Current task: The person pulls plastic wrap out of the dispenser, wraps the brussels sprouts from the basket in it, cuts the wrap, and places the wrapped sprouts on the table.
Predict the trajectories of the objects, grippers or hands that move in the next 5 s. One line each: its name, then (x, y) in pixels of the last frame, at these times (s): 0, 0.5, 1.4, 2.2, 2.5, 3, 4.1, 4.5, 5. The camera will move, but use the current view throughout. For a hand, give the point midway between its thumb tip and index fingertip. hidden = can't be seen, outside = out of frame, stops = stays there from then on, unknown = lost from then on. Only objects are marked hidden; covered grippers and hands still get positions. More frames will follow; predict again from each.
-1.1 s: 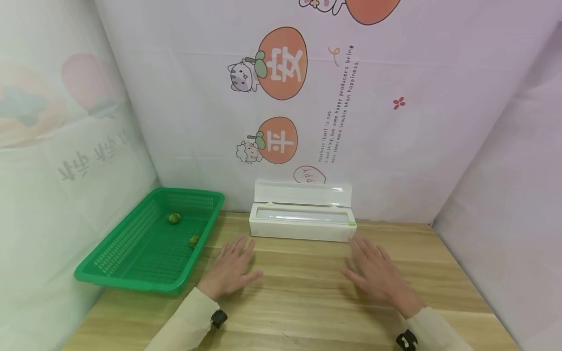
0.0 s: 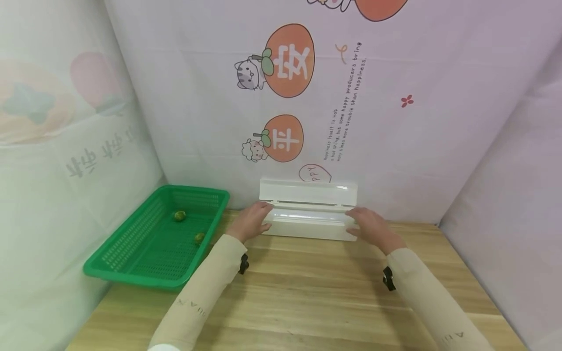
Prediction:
left hand: (278, 217) (276, 222) (276, 220) (275, 216) (271, 215) (267, 211) (269, 205) stops
right hand: (352, 223) (352, 225) (352, 226) (353, 219) (353, 217) (354, 214) (360, 210) (362, 209) (365, 208)

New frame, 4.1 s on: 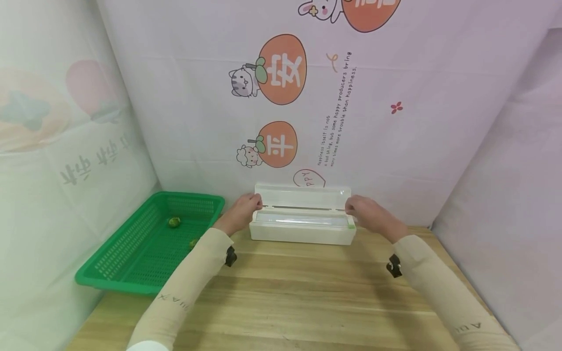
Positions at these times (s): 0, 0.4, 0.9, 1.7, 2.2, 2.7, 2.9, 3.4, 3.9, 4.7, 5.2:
clear plastic wrap sheet: (304, 213) (304, 212) (304, 213) (305, 222) (304, 243) (303, 258) (303, 260) stops
left hand: (264, 209) (264, 208) (262, 208) (257, 222) (256, 259) (260, 280) (262, 284) (267, 286) (264, 285) (263, 272) (262, 278)
right hand: (354, 213) (355, 212) (358, 212) (365, 230) (365, 267) (359, 288) (357, 291) (349, 293) (349, 294) (350, 283) (352, 290)

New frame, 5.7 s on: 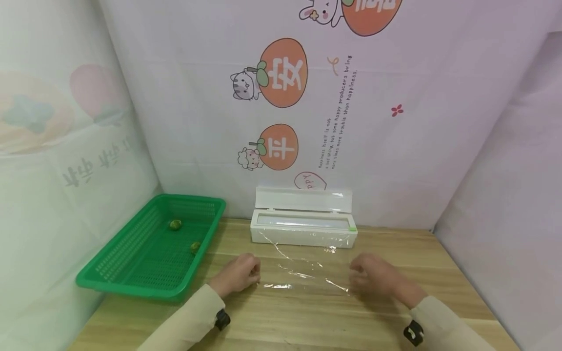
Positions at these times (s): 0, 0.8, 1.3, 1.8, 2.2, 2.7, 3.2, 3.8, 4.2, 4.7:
green brussels sprout: (196, 246) (196, 246) (196, 246) (196, 246) (196, 246) (196, 246) (196, 246) (194, 246) (194, 243) (191, 231)
left hand: (263, 278) (263, 279) (263, 279) (252, 243) (220, 224) (204, 228) (203, 241) (204, 247) (204, 246) (197, 234)
right hand: (356, 278) (353, 284) (351, 289) stops

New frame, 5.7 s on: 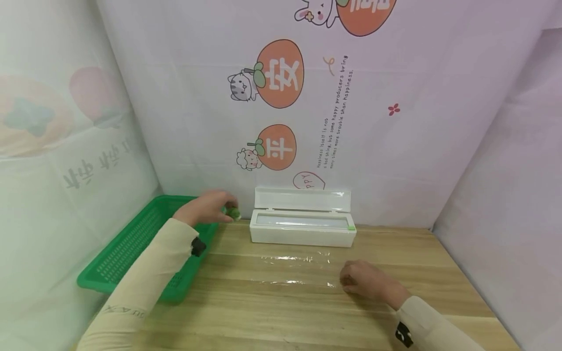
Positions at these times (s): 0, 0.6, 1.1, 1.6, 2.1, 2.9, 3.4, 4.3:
green brussels sprout: (233, 214) (272, 228) (288, 247) (297, 257) stops
left hand: (240, 219) (279, 235) (296, 252) (305, 262) (305, 264) (276, 266) (261, 284) (263, 283)

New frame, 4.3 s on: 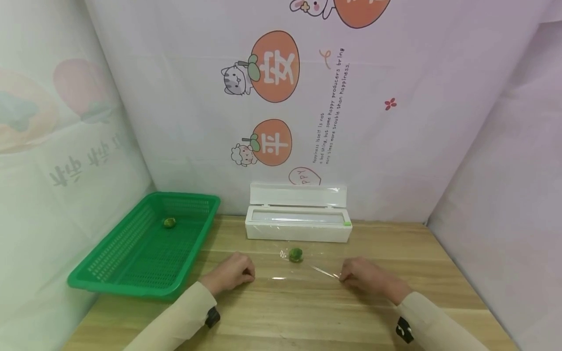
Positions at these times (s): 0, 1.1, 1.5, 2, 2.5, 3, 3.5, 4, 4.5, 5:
clear plastic wrap sheet: (299, 260) (298, 249) (299, 249) (300, 250) (299, 249) (299, 250) (300, 250) (299, 248) (297, 242) (296, 240)
left hand: (259, 281) (261, 245) (263, 245) (263, 251) (258, 251) (265, 250) (291, 256) (297, 257) (297, 251) (303, 247)
right hand: (348, 284) (346, 249) (346, 249) (349, 255) (350, 256) (354, 253) (327, 249) (305, 255) (301, 250) (301, 248)

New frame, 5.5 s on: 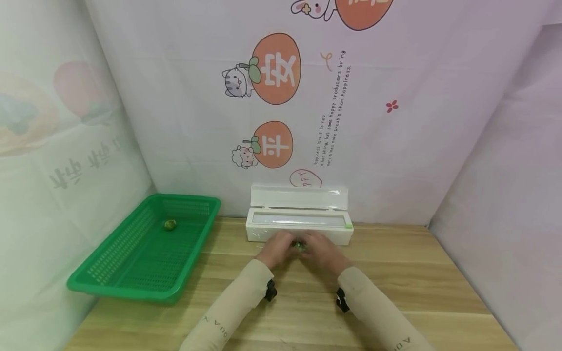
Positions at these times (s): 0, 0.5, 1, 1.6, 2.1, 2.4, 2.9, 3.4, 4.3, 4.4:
left hand: (307, 247) (305, 244) (302, 246) (299, 249) (302, 246) (311, 237) (328, 229) (343, 227) (355, 227) (354, 227)
right hand: (299, 246) (302, 244) (306, 244) (329, 255) (353, 236) (355, 228) (347, 226) stops

